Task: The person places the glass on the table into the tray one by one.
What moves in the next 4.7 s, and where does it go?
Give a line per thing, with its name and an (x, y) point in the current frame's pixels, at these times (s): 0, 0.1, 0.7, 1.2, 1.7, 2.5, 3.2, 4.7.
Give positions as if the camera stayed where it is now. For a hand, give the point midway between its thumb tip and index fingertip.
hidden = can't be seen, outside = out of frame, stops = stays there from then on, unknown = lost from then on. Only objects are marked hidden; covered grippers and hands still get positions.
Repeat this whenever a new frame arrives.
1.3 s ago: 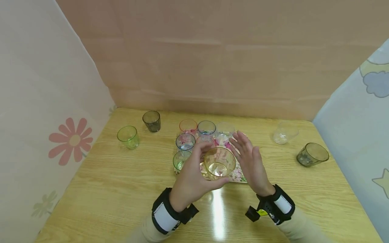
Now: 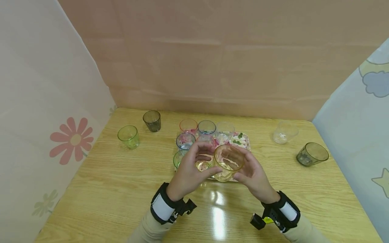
yellow transparent glass: (227, 162) (227, 161) (236, 160) (238, 154) (233, 150) (225, 148) stops
left hand: (221, 159) (219, 159) (168, 140) (175, 159) (177, 161) stops
right hand: (235, 161) (235, 161) (243, 159) (245, 156) (238, 152) (231, 150) (230, 149) (256, 159)

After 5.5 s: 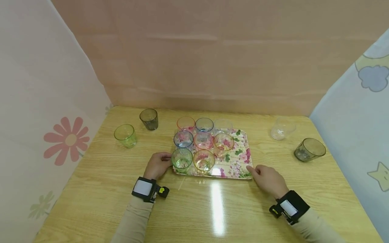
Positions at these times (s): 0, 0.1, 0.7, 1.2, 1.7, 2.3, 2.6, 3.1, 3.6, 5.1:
green transparent glass: (126, 136) (126, 136) (126, 136) (126, 136) (126, 136) (126, 136) (126, 136) (127, 136) (128, 135) (134, 138)
left hand: (175, 160) (176, 160) (177, 159) (170, 147) (126, 113) (101, 122) (113, 126) (120, 129) (127, 128) (137, 133)

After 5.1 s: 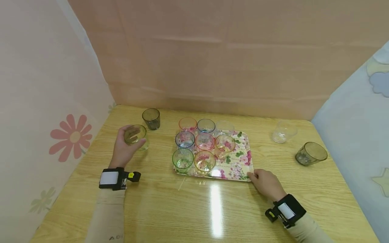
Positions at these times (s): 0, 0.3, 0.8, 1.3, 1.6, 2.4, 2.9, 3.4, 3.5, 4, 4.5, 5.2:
green transparent glass: (136, 137) (145, 139) (166, 146) (179, 155) (193, 162) (223, 172) (224, 170) (221, 169) (221, 169) (222, 167) (231, 164) (235, 163)
left hand: (139, 132) (150, 135) (172, 144) (188, 155) (203, 163) (227, 169) (223, 165) (215, 159) (213, 159) (209, 158) (169, 139) (175, 155)
right hand: (257, 181) (257, 181) (257, 181) (257, 171) (259, 155) (241, 147) (237, 151) (228, 160) (227, 163) (229, 165) (236, 163) (240, 164)

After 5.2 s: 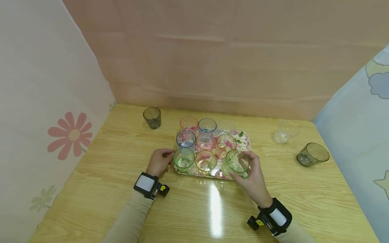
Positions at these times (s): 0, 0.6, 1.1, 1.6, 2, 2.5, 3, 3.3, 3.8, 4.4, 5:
green transparent glass: (236, 163) (230, 165) (228, 164) stops
left hand: (176, 154) (177, 156) (177, 156) (177, 156) (177, 156) (177, 156) (177, 156) (177, 156) (172, 148) (148, 112) (155, 112)
right hand: (241, 164) (234, 167) (232, 167) (231, 166) (231, 166) (231, 167) (234, 165) (251, 164) (258, 181) stops

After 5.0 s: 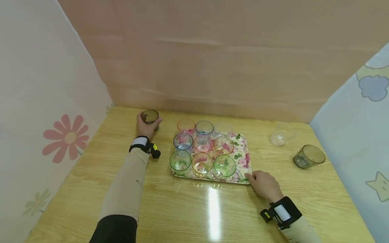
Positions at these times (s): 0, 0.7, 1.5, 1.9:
smoky gray glass: (150, 119) (149, 118) (166, 116) (184, 122)
left hand: (152, 114) (152, 115) (169, 112) (188, 121)
right hand: (254, 183) (254, 183) (255, 183) (256, 170)

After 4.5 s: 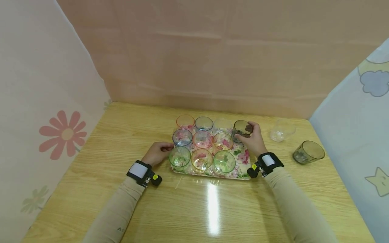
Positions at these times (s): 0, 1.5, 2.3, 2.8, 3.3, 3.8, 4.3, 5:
smoky gray glass: (309, 153) (309, 153) (309, 153) (309, 153) (309, 153) (309, 153) (309, 152) (296, 146)
right hand: (247, 128) (245, 129) (270, 128) (332, 122) (332, 146) (320, 149) (313, 150) (299, 144)

